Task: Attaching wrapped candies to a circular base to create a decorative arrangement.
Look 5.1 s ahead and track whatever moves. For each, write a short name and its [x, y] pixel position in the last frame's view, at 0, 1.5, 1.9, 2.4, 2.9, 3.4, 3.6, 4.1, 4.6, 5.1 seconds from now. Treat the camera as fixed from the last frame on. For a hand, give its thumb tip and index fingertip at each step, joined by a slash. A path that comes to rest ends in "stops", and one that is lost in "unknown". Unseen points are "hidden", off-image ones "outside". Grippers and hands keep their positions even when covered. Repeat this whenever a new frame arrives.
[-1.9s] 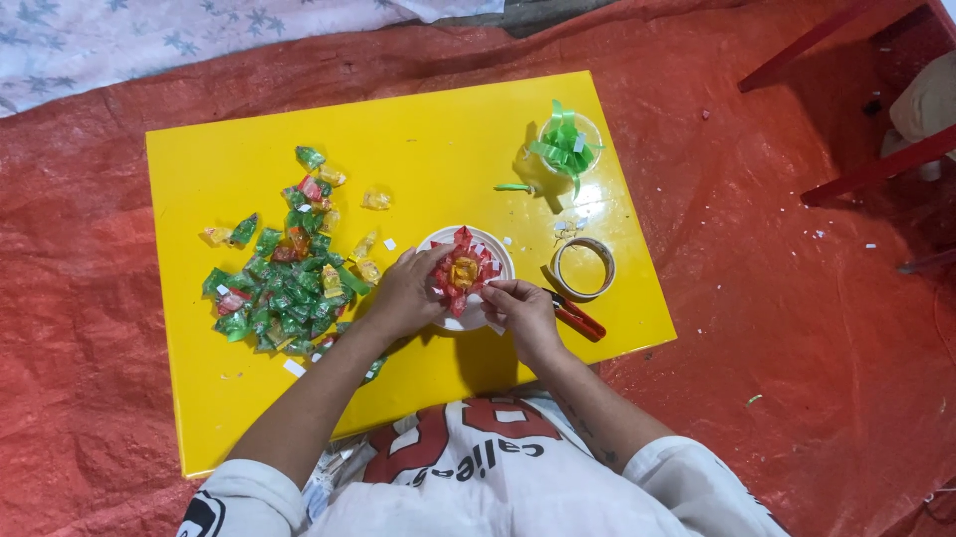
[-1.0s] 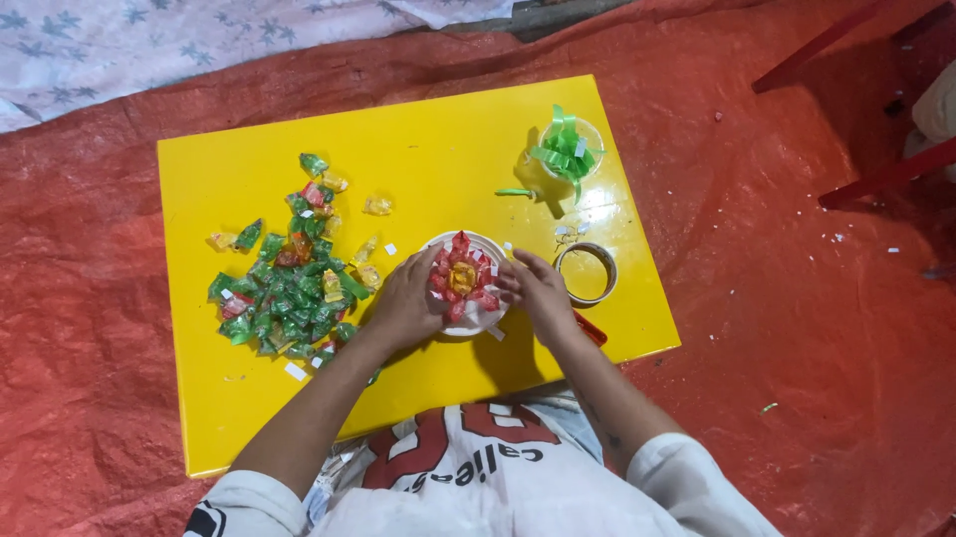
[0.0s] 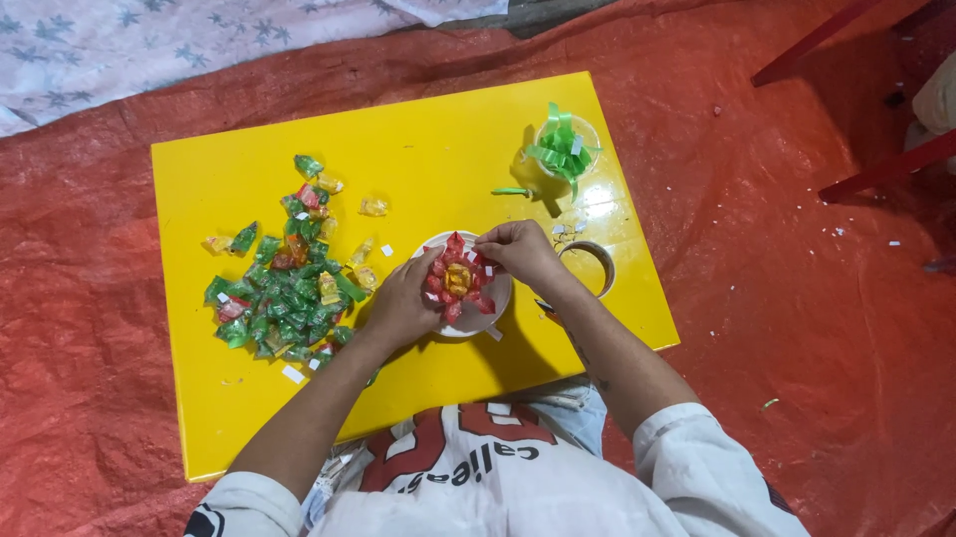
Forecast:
left hand: [456, 312]/[438, 248] [410, 333]/[386, 283] [419, 376]/[410, 371] [428, 382]/[419, 376] [427, 383]/[419, 378] [431, 382]/[422, 377] [431, 382]/[421, 379] [431, 386]/[424, 384] [393, 373]/[377, 353] [374, 364]/[364, 347]
right hand: [480, 246]/[477, 250] [525, 288]/[527, 276] [497, 344]/[498, 331] [492, 355]/[492, 346] [490, 359]/[488, 349] [490, 362]/[489, 353] [490, 362]/[489, 353] [488, 362]/[486, 354] [487, 361]/[485, 353] [465, 384]/[462, 374]

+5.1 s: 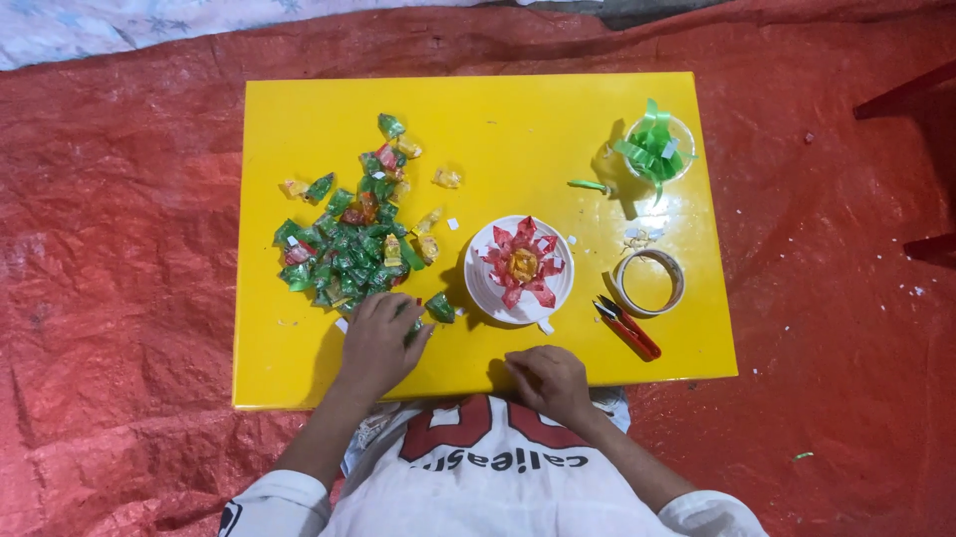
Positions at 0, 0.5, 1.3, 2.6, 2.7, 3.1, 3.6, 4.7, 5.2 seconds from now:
green wrapped candy: [441, 307] [445, 305] [421, 269] stops
left hand: [427, 330]/[420, 311] [441, 318]/[438, 296] [485, 324]/[477, 306] [488, 285]/[484, 256] [492, 290]/[481, 257] [501, 296]/[482, 248] [506, 303]/[476, 245] [490, 228]/[499, 236] [498, 225]/[494, 247]
right hand: [512, 367]/[511, 357] [511, 359]/[508, 347] [558, 305]/[568, 286] [592, 296]/[591, 284] [588, 286]/[586, 276] [543, 289]/[545, 273] [560, 286]/[563, 272] [533, 239]/[529, 234] [530, 240]/[528, 235]

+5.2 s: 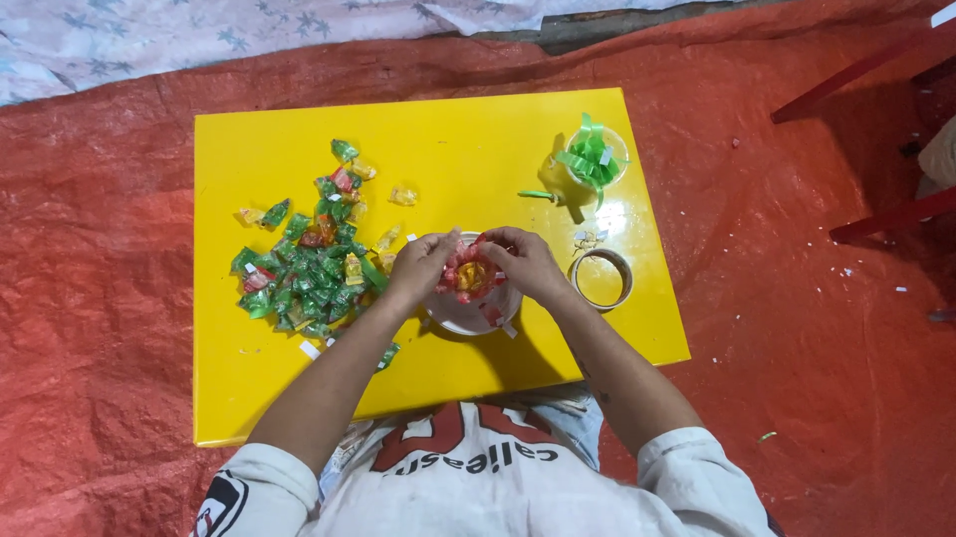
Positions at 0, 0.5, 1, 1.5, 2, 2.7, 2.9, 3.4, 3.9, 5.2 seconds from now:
red wrapped candy: [491, 315] [491, 315] [491, 315] [482, 313] [474, 311] [437, 344] stops
left hand: [455, 237]/[454, 259] [449, 250]/[443, 236] [458, 313]/[448, 241] [455, 300]/[447, 257] [453, 298]/[447, 254] [470, 299]/[476, 264] [481, 298]/[484, 265] [479, 293]/[482, 267] [455, 300]/[432, 241] [472, 308]/[457, 232]
right hand: [487, 248]/[485, 245] [524, 243]/[519, 232] [545, 261]/[546, 246] [472, 305]/[473, 296] [484, 322]/[481, 323] [491, 303]/[495, 289] [488, 305]/[494, 292] [502, 317]/[509, 314] [481, 312]/[480, 300] [483, 311]/[497, 298]

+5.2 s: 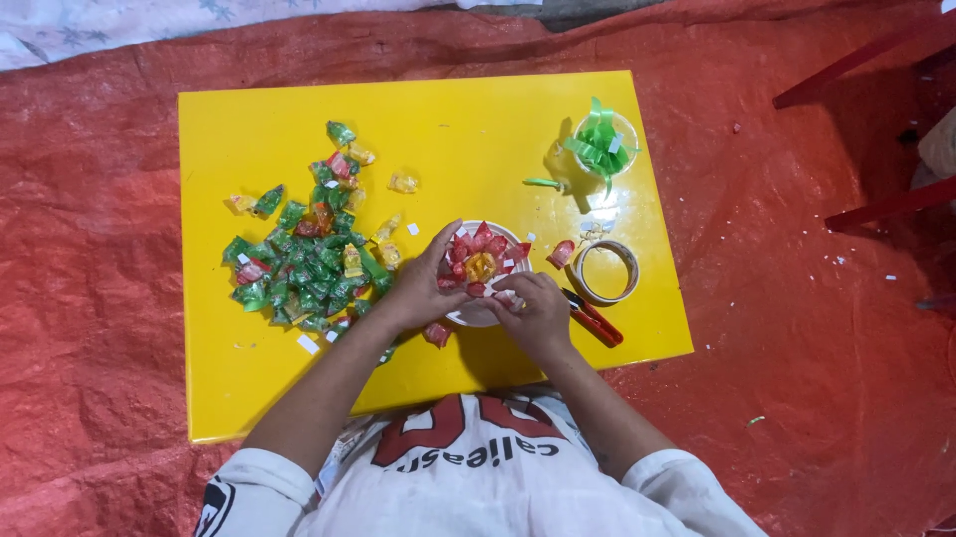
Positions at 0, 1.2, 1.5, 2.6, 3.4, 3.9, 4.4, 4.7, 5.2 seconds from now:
left hand: [473, 299]/[458, 220] [476, 297]/[463, 213] [477, 298]/[463, 213] [477, 302]/[486, 245] [483, 280]/[491, 266] stops
right hand: [484, 302]/[499, 289] [481, 296]/[501, 289] [482, 298]/[501, 290] [499, 276]/[503, 252] [503, 269]/[502, 256] [510, 257]/[511, 246] [503, 239]/[510, 226] [501, 243]/[494, 234] [486, 226]/[479, 219]

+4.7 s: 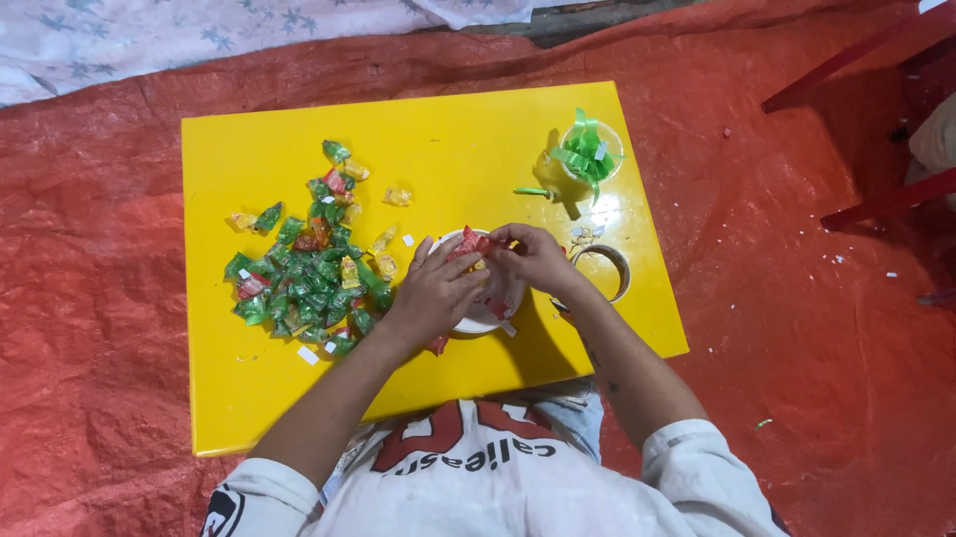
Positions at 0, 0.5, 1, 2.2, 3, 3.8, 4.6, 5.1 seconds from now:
pair of red wrapped candies: [475, 242] [468, 238] [468, 201] [468, 213] stops
bunch of red wrapped candies: hidden hidden hidden [445, 268] [442, 273] [399, 240] [365, 242] [365, 242]
left hand: [476, 291]/[484, 276] [478, 290]/[484, 275] [475, 288]/[479, 248] [447, 296]/[460, 260] [447, 295]/[448, 274] [396, 269]/[400, 242] [472, 307]/[451, 257] [474, 307]/[457, 256]
right hand: [495, 252]/[489, 243] [480, 236]/[473, 229] [474, 202]/[479, 191] [475, 312]/[484, 252] [464, 287]/[461, 271] [463, 288]/[463, 272] [469, 248]/[466, 244] [465, 240]/[467, 245]

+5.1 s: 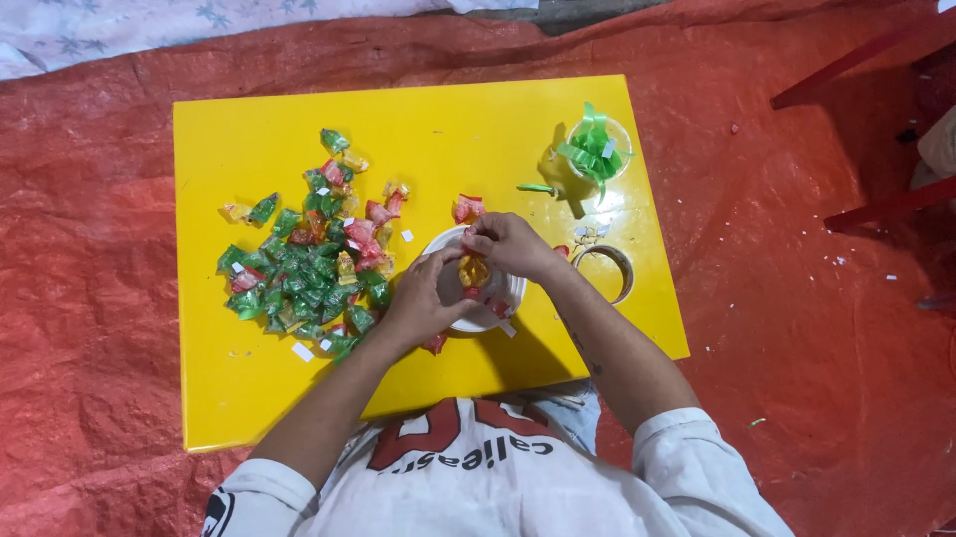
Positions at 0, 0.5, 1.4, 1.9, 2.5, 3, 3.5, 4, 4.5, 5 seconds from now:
red wrapped candy: [472, 292] [472, 292] [472, 292] [472, 292] [473, 297] [473, 305] [473, 305] [472, 312] [471, 334] [469, 357]
left hand: [473, 307]/[456, 254] [474, 310]/[464, 252] [461, 288]/[469, 265] [463, 288]/[471, 263] [467, 312]/[470, 254] [466, 291]/[478, 260] [460, 296]/[476, 261] [460, 294]/[457, 274] [450, 299]/[455, 289] [458, 294]/[464, 281]
right hand: [465, 238]/[467, 243] [516, 244]/[524, 238] [489, 279]/[483, 264] [490, 279]/[483, 262] [481, 306]/[484, 293] [472, 308]/[474, 297] [476, 311]/[478, 304] [472, 319]/[472, 310] [476, 344]/[478, 327] [471, 291]/[461, 277]

